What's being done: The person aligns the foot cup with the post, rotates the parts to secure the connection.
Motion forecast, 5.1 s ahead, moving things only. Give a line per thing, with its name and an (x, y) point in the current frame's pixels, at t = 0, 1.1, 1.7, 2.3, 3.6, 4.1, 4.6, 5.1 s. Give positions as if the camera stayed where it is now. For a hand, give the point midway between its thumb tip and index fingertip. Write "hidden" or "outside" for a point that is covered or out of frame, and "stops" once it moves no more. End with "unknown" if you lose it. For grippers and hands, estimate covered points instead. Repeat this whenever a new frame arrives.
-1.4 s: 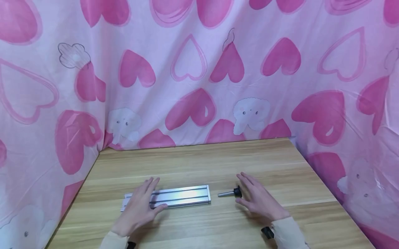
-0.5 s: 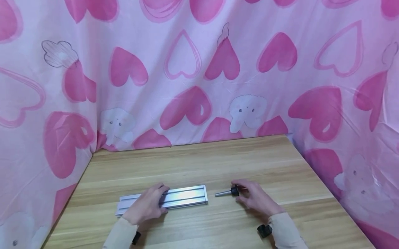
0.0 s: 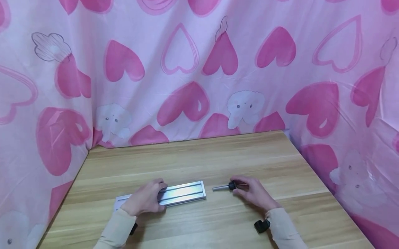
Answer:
black foot cup with threaded stud: (228, 187) (224, 188) (226, 192) (227, 195) (227, 191) (227, 195) (228, 198) (226, 195)
right hand: (233, 187) (230, 187) (230, 190) (234, 193) (231, 191) (231, 194) stops

